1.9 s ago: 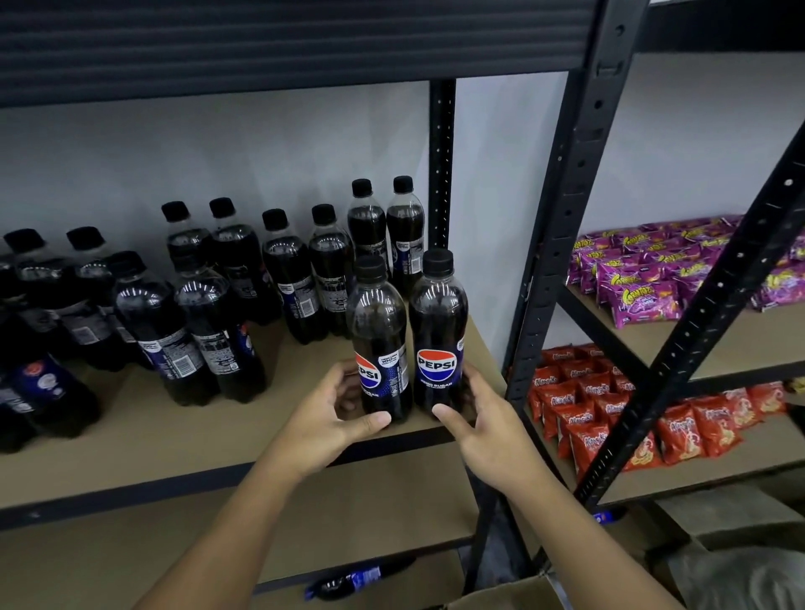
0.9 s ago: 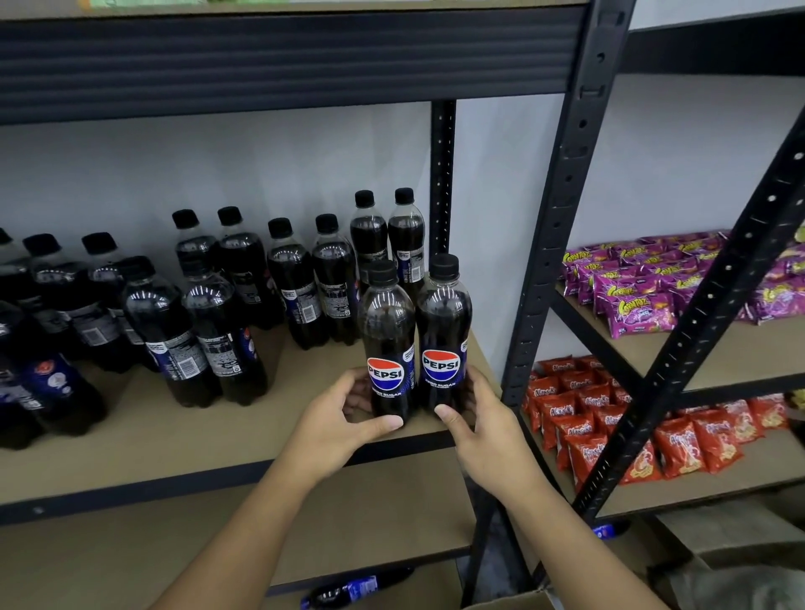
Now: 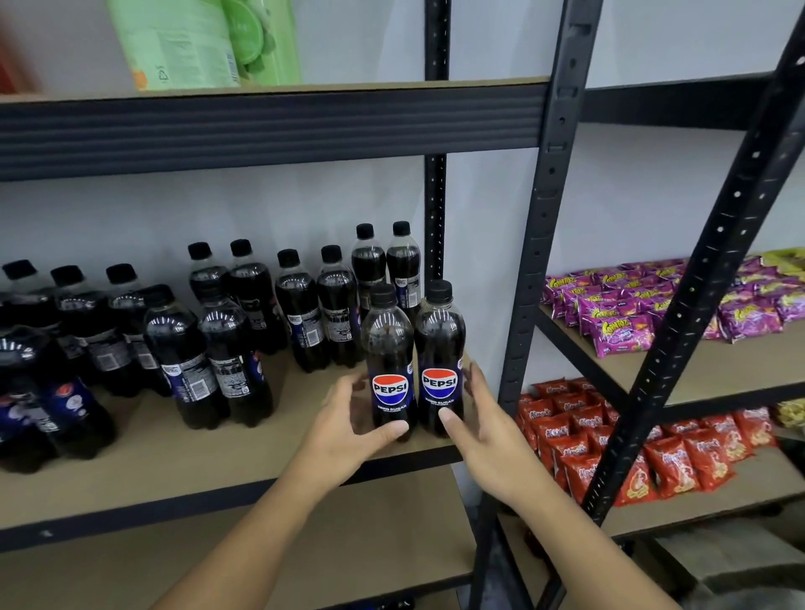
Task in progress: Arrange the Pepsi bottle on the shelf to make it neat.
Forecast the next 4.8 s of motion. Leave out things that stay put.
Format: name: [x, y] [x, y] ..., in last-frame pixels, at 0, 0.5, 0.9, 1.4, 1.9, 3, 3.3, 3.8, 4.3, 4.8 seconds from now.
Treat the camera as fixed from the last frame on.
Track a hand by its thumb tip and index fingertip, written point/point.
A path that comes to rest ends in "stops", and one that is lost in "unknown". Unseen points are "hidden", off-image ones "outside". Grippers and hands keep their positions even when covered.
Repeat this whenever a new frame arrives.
Pepsi bottle with black cap: [301, 312] [301, 312] [301, 312] [285, 309] [338, 310] [381, 304] stops
Pepsi bottle with black cap: [338, 308] [338, 308] [338, 308] [332, 309] [386, 304] [428, 299] [427, 299] [426, 300] [428, 299] [425, 286]
left hand: [407, 425]/[368, 372] [352, 315]/[333, 267] [297, 260]/[293, 227] [291, 269]/[291, 255] [346, 268]/[348, 252] [399, 264]/[383, 254] [393, 262]/[390, 251] [395, 263]/[390, 251] [398, 262]/[397, 253] [391, 257]/[392, 233]
right hand: [443, 410]/[464, 350] [416, 305]/[437, 243] [321, 229]/[328, 208] [326, 266]/[320, 254] [375, 258]/[402, 253] [416, 255]/[435, 252] [415, 256]/[435, 255] [409, 257]/[435, 255] [419, 263]/[429, 256] [407, 250]/[411, 237]

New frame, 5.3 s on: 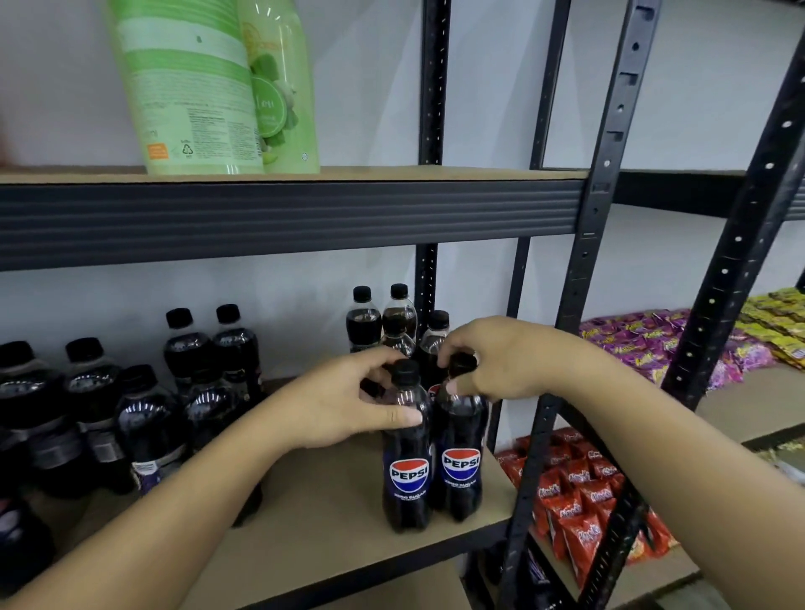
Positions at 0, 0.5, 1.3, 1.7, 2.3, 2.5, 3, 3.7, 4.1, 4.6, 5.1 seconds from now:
Pepsi bottle with black cap: [153, 440] [153, 440] [153, 440] [147, 459] [225, 452] [256, 455] [252, 468] [251, 470] [259, 471] [267, 470] [265, 474]
Pepsi bottle with black cap: [218, 425] [218, 425] [218, 425] [215, 445] [280, 449] [311, 452] [320, 455] [317, 460] [324, 463] [320, 473] [333, 462]
left hand: [419, 415]/[418, 368] [432, 404]/[433, 365] [148, 451]/[142, 397] [152, 486]/[114, 425] [227, 504]/[216, 456] [252, 512]/[252, 484] [253, 537]/[245, 485] [250, 547]/[237, 484] [252, 547]/[241, 489] [251, 548]/[240, 479] [261, 568]/[250, 495]
right hand: [445, 386]/[436, 364] [458, 373]/[446, 357] [233, 455]/[236, 398] [195, 486]/[218, 414] [262, 493]/[276, 444] [290, 502]/[314, 453] [311, 533]/[327, 472] [300, 542]/[320, 469] [307, 551]/[325, 468] [281, 562]/[323, 477] [316, 556]/[343, 488]

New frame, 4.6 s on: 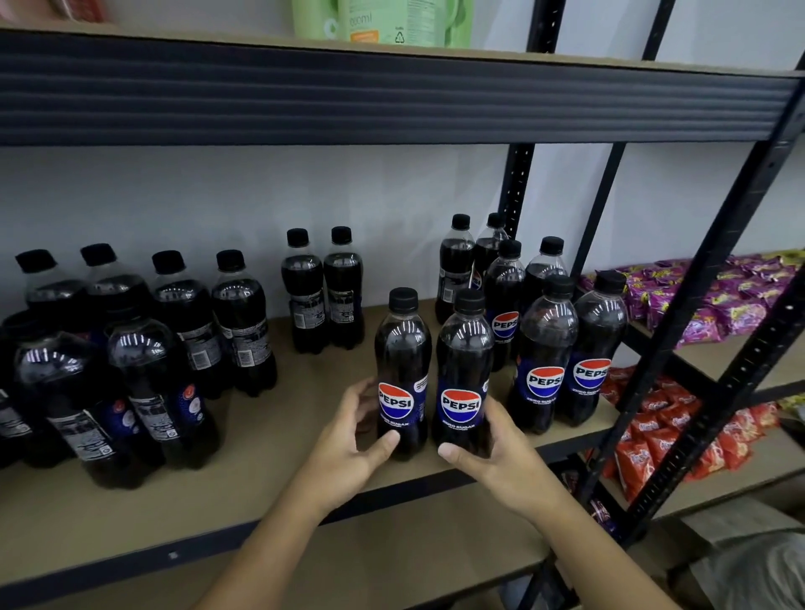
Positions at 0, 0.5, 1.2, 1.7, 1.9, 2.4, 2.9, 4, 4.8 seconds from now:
left hand: [400, 437]/[382, 380] [417, 450]/[393, 394] [414, 457]/[401, 402] [416, 453]/[402, 399] [417, 453]/[405, 403] [423, 456]/[405, 405] [426, 456]/[404, 406] [529, 354]/[503, 268] [474, 234]/[460, 207]
right hand: [439, 445]/[459, 381] [457, 445]/[470, 393] [463, 445]/[476, 395] [467, 446]/[476, 394] [467, 445]/[476, 394] [468, 447]/[475, 395] [469, 445]/[477, 394] [585, 359]/[572, 301] [507, 216]/[500, 196]

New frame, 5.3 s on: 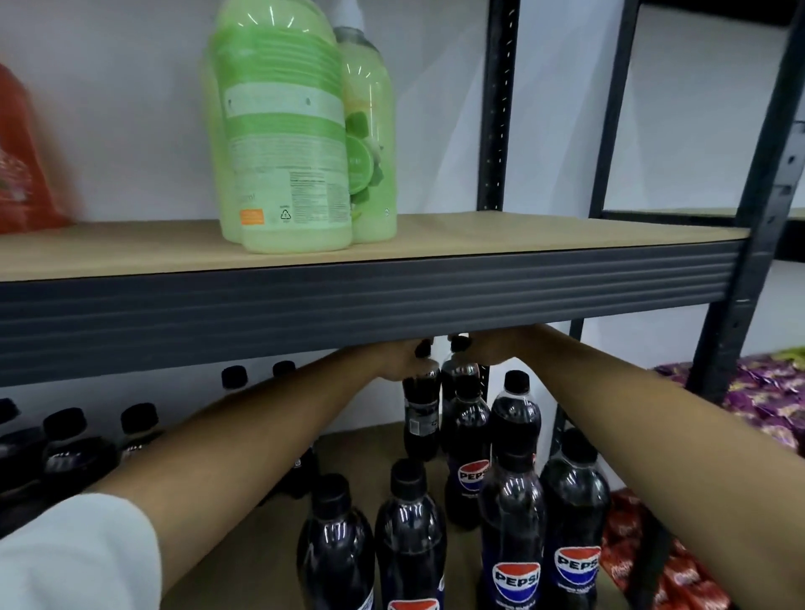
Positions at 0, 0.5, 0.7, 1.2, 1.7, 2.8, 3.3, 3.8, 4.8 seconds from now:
Pepsi bottle with black cap: [336, 563] [336, 563] [336, 563] [336, 563] [336, 563] [336, 563] [336, 563] [343, 593] [351, 588]
Pepsi bottle with black cap: [410, 551] [410, 551] [410, 551] [410, 551] [410, 551] [410, 551] [410, 551] [414, 570] [422, 567]
Pepsi bottle with black cap: [407, 409] [392, 425] [356, 439] [336, 461] [336, 464] [340, 458] [337, 475] stops
Pepsi bottle with black cap: [460, 377] [434, 401] [402, 424] [388, 453] [384, 457] [391, 452] [388, 436] stops
right hand: [455, 372]/[457, 340] [426, 373]/[427, 354] [407, 378]/[401, 374] [379, 421]/[360, 395] [365, 420]/[374, 404] [376, 418]/[375, 403] [376, 421]/[364, 405] [391, 502]/[386, 488] [270, 603]/[236, 513]

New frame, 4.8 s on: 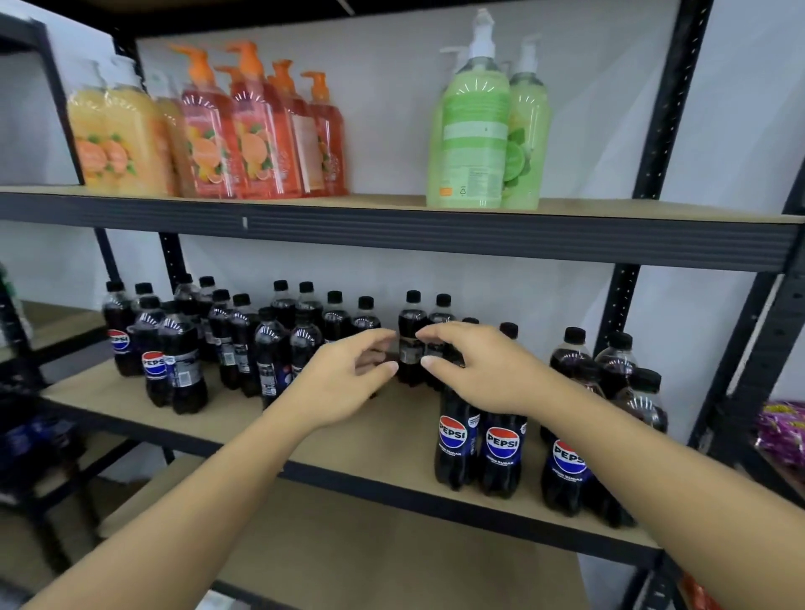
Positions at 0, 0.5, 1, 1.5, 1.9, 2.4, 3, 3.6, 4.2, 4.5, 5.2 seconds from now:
Pepsi bottle with black cap: [272, 358] [272, 358] [267, 363] [332, 385] [359, 391] [356, 391] [356, 392] [357, 393] [359, 394] stops
Pepsi bottle with black cap: [306, 352] [306, 352] [304, 366] [368, 396] [393, 401] [394, 401] [394, 404] [397, 405] [400, 404] [405, 405] [412, 409]
left hand: [391, 366]/[395, 331] [274, 352]/[277, 331] [273, 385]/[264, 354] [325, 413]/[334, 392] [339, 436]/[349, 405] [340, 444]/[350, 412] [343, 444]/[351, 409] [338, 444]/[346, 412] [355, 447]/[356, 416] [356, 451]/[360, 416] [350, 452]/[359, 417]
right hand: [425, 355]/[416, 325] [319, 363]/[325, 341] [288, 383]/[310, 357] [345, 417]/[365, 387] [368, 437]/[392, 406] [356, 441]/[396, 420] [354, 451]/[401, 416] [356, 454]/[392, 427] [366, 449]/[397, 420] [378, 451]/[403, 419] [385, 462]/[413, 436]

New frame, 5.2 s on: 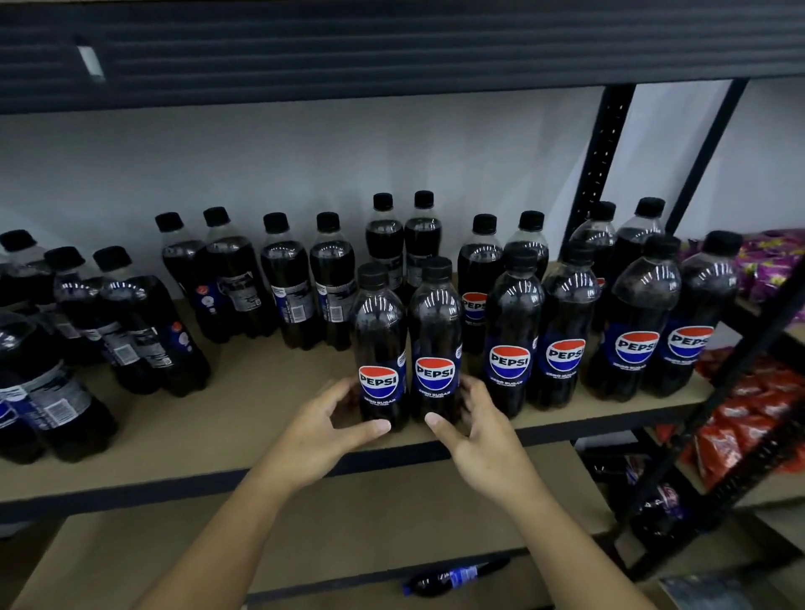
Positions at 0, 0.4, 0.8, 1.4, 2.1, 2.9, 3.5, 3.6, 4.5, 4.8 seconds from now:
Pepsi bottle with black cap: [289, 282] [289, 282] [289, 282] [289, 282] [290, 291] [368, 269] [375, 275] [376, 274] [370, 270] [365, 261]
Pepsi bottle with black cap: [335, 280] [335, 280] [335, 280] [335, 280] [329, 283] [412, 266] [419, 260] [419, 259] [417, 262] [415, 255]
left hand: [389, 424]/[376, 376] [384, 423]/[370, 378] [380, 430]/[367, 383] [350, 333]/[333, 277] [295, 223]/[284, 190] [379, 236]/[374, 219] [388, 237]/[380, 224] [389, 237]/[383, 221] [385, 238]/[379, 225] [365, 219]/[373, 218]
right hand: [430, 419]/[449, 376] [432, 418]/[447, 373] [430, 419]/[445, 370] [439, 327]/[474, 260] [316, 220]/[315, 186] [418, 231]/[398, 230] [419, 232]/[400, 217] [410, 234]/[400, 214] [406, 227]/[400, 223] [410, 220]/[402, 215]

